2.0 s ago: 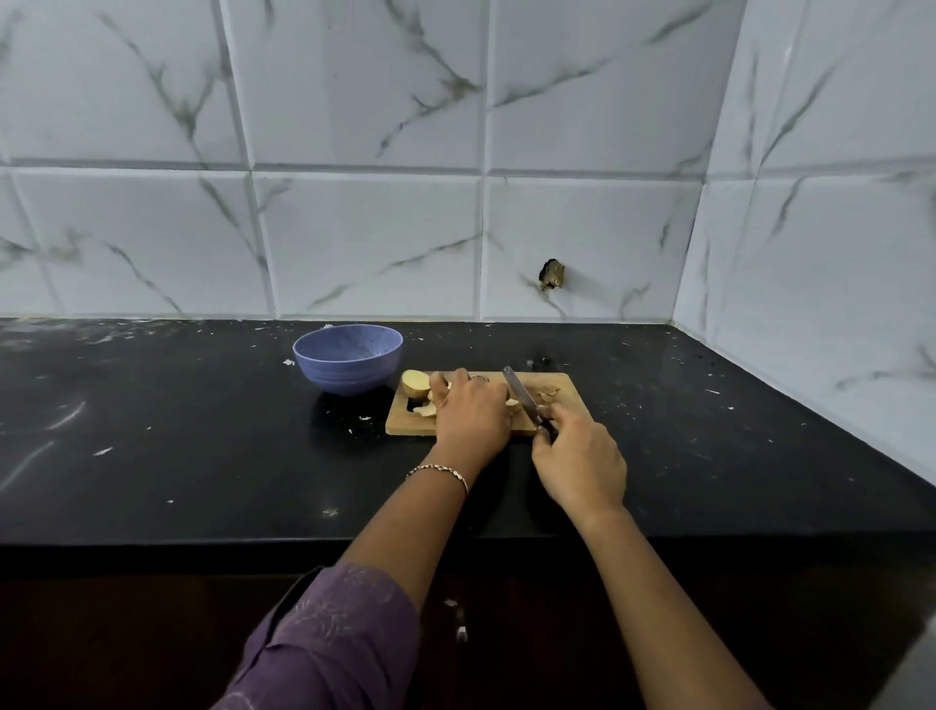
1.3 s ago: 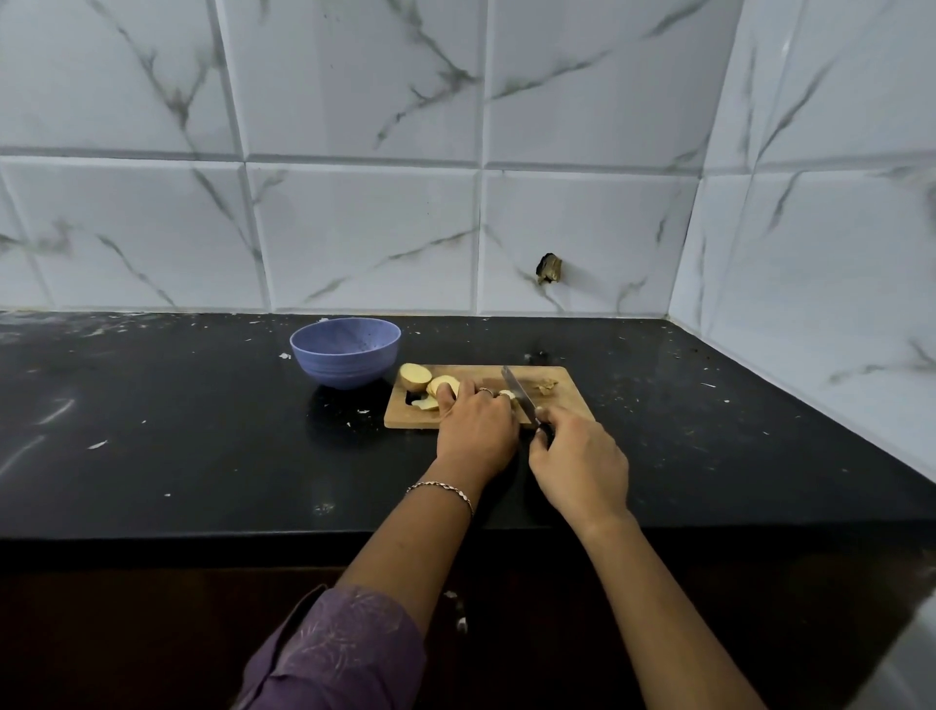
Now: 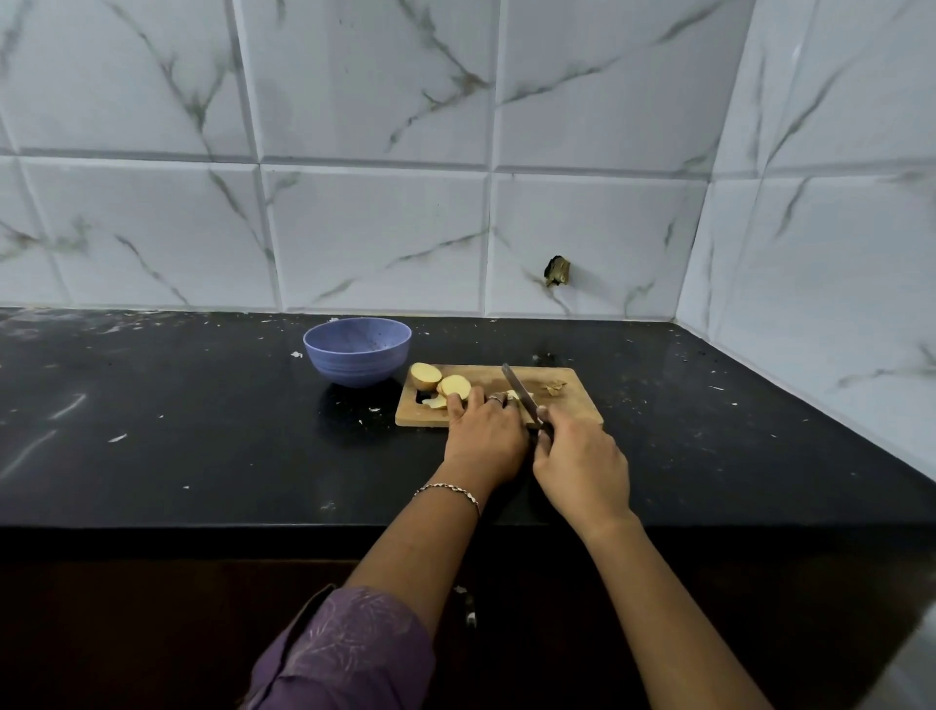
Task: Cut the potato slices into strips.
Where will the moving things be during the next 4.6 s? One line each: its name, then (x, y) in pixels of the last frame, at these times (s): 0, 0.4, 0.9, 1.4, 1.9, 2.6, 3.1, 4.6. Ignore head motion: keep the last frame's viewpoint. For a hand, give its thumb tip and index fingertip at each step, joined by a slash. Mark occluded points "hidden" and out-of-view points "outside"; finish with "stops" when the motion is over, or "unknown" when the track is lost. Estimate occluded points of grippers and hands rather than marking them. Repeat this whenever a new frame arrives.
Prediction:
left hand: (523, 417)/(510, 406) (511, 415)/(509, 408) (508, 420)/(510, 407) (518, 417)/(507, 400) (521, 418)/(507, 405) (504, 425)/(510, 401) (515, 418)/(502, 410) (513, 414)/(496, 412)

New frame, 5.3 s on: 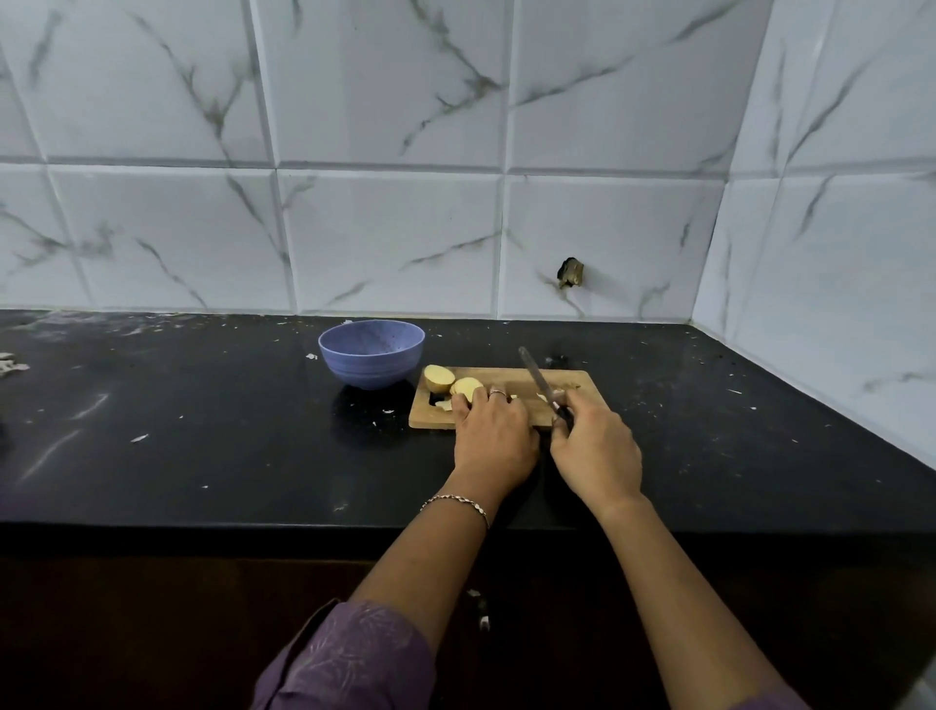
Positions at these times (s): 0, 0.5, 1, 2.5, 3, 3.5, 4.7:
black-handled knife: (548, 392) (570, 388) (566, 391) (550, 399) (565, 401) (550, 402) (568, 396)
thin potato slice: (513, 398) (545, 397) (546, 401) hidden (547, 402) (545, 403) hidden
left hand: (529, 417)/(514, 417) (538, 395)/(541, 384) (543, 389)/(534, 395) (540, 412)/(546, 410) (541, 415)/(541, 412) stops
right hand: (560, 418)/(553, 400) (577, 413)/(574, 388) (576, 415)/(571, 391) (574, 422)/(555, 417) (582, 428)/(570, 419) (571, 433)/(554, 417) (590, 425)/(572, 411)

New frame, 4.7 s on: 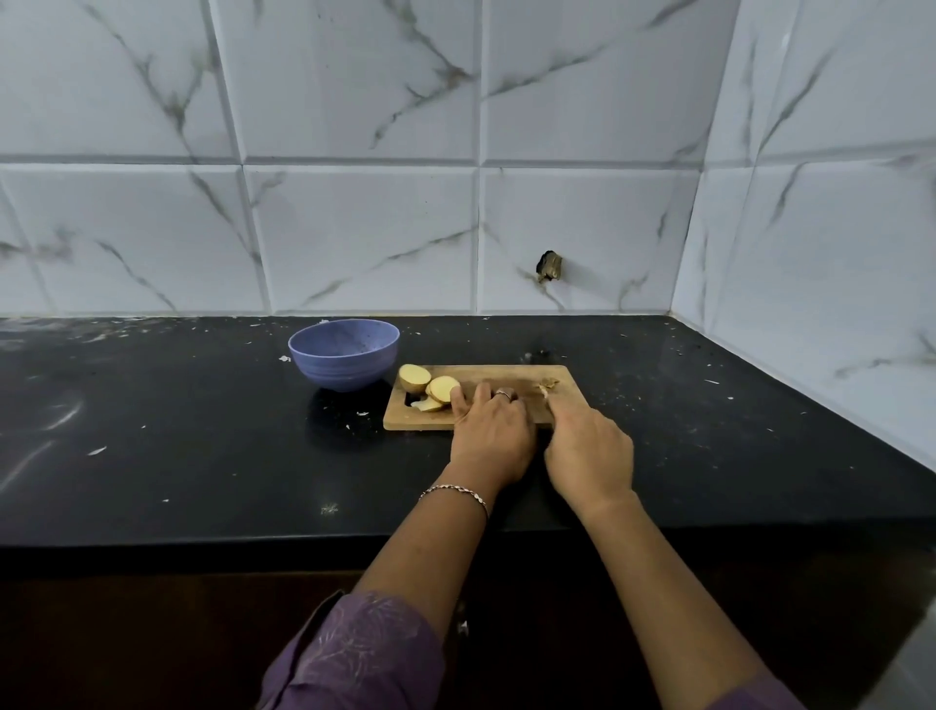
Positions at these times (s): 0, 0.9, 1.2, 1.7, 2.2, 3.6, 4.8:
black-handled knife: (544, 392) (538, 396) (535, 395) (529, 395) (537, 393) (533, 396) (525, 404)
thin potato slice: hidden (485, 397) (489, 398) (495, 404) (499, 404) (514, 402) (513, 402)
left hand: (524, 411)/(521, 412) (473, 407)/(471, 381) (481, 402)/(477, 395) (490, 399)/(494, 393) (510, 395)/(482, 396) (508, 393)/(496, 399) (505, 392)/(501, 396)
right hand: (567, 421)/(548, 407) (565, 420)/(547, 398) (553, 415)/(539, 398) (542, 416)/(532, 390) (548, 413)/(543, 388) (555, 424)/(538, 414) (554, 427)/(533, 421)

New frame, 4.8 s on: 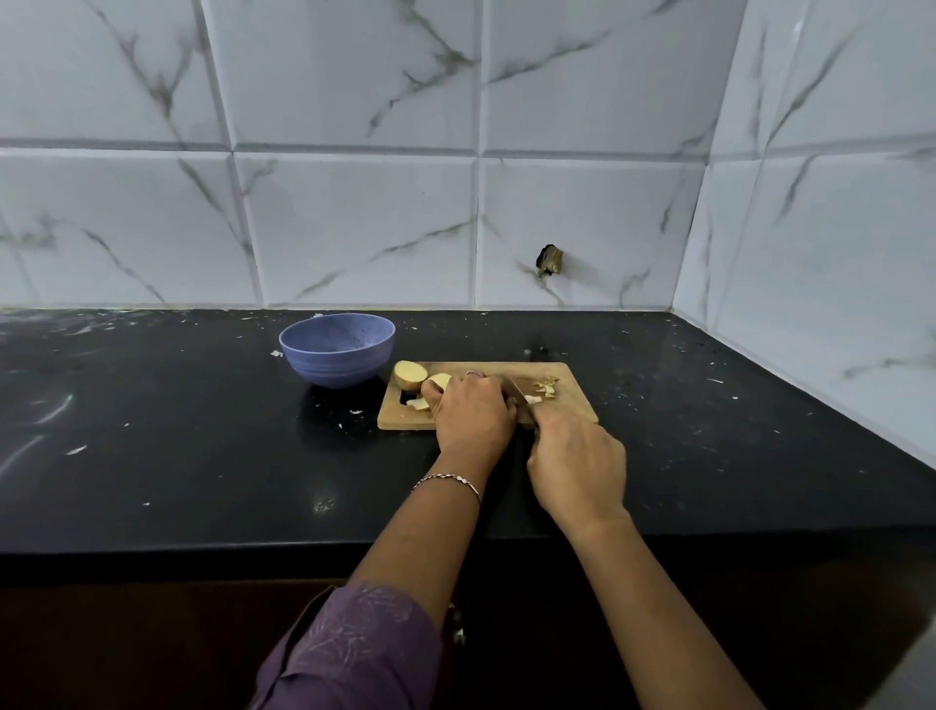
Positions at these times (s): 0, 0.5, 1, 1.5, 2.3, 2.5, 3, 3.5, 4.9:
thin potato slice: (512, 401) (510, 401) (511, 402) (510, 401) (509, 399) (511, 399) (506, 401) (484, 395) (504, 399)
left hand: (505, 390)/(500, 394) (505, 394)/(494, 397) (502, 390)/(493, 396) (499, 391)/(495, 396) (499, 391)/(493, 400) (499, 390)/(493, 401) (491, 391)/(493, 386) (465, 394)/(461, 377) (494, 392)/(488, 391)
right hand: (555, 428)/(534, 421) (546, 419)/(543, 389) (542, 422)/(538, 391) (543, 424)/(539, 396) (541, 435)/(522, 422) (544, 432)/(525, 419) (545, 424)/(539, 402) (535, 434)/(526, 405) (544, 427)/(532, 402)

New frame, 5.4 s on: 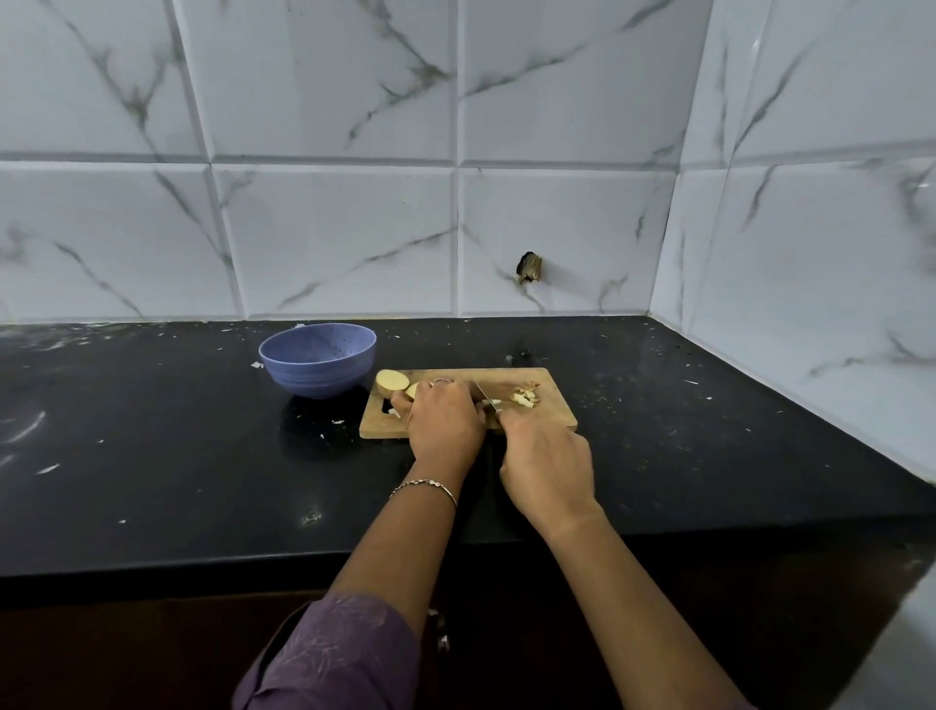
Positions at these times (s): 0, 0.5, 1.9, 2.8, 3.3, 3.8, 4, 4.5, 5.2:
black-handled knife: (490, 403) (490, 404) (514, 406) (509, 407) (505, 406) (494, 404) (499, 403) (516, 398) (514, 400)
left hand: (473, 397)/(468, 396) (478, 401)/(472, 404) (495, 397)/(487, 394) (485, 401)/(480, 406) (485, 400)/(481, 409) (479, 402)/(482, 416) (486, 400)/(483, 407) (476, 393)/(476, 386) (475, 399)/(469, 403)
right hand: (519, 433)/(500, 420) (524, 428)/(501, 418) (527, 430)/(520, 404) (523, 431)/(515, 409) (520, 430)/(511, 408) (523, 426)/(506, 422) (535, 430)/(513, 419) (539, 424)/(527, 408) (543, 427)/(524, 402)

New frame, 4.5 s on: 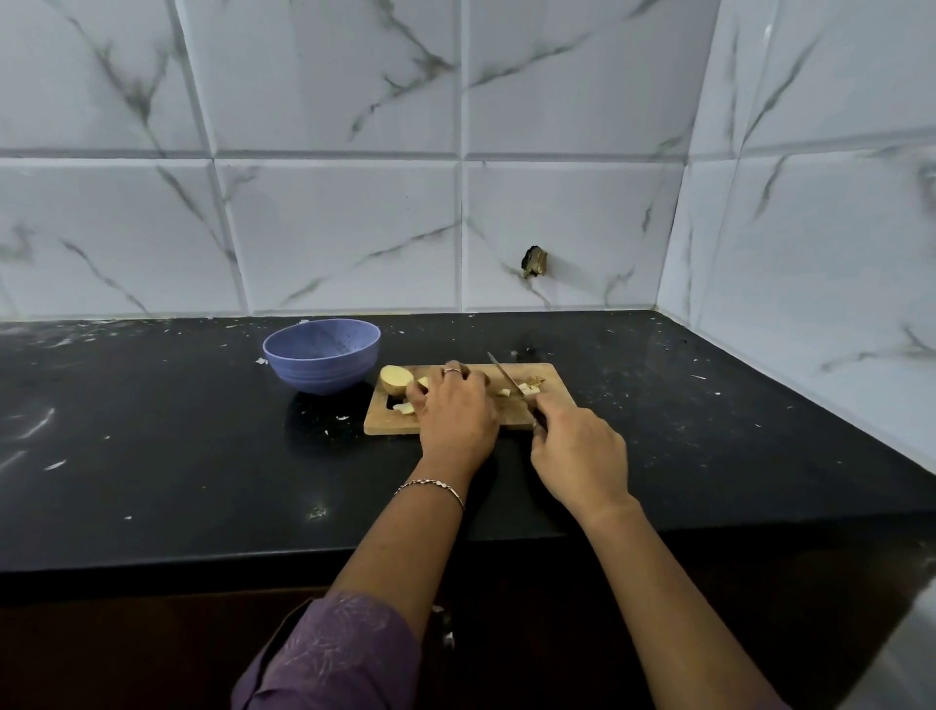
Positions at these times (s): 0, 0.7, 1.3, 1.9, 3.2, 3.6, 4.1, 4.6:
black-handled knife: (521, 394) (519, 396) (520, 399) (505, 398) (507, 404) (498, 401) (528, 391) (544, 412)
left hand: (481, 389)/(480, 382) (480, 395)/(473, 399) (497, 400)/(495, 404) (494, 401)/(499, 408) (489, 398)/(487, 410) (487, 401)/(487, 411) (480, 400)/(478, 397) (492, 404)/(490, 401)
right hand: (545, 420)/(532, 404) (548, 423)/(529, 398) (538, 423)/(529, 402) (533, 430)/(514, 418) (528, 429)/(513, 410) (530, 430)/(511, 419) (545, 409)/(554, 402) (569, 417)/(573, 413)

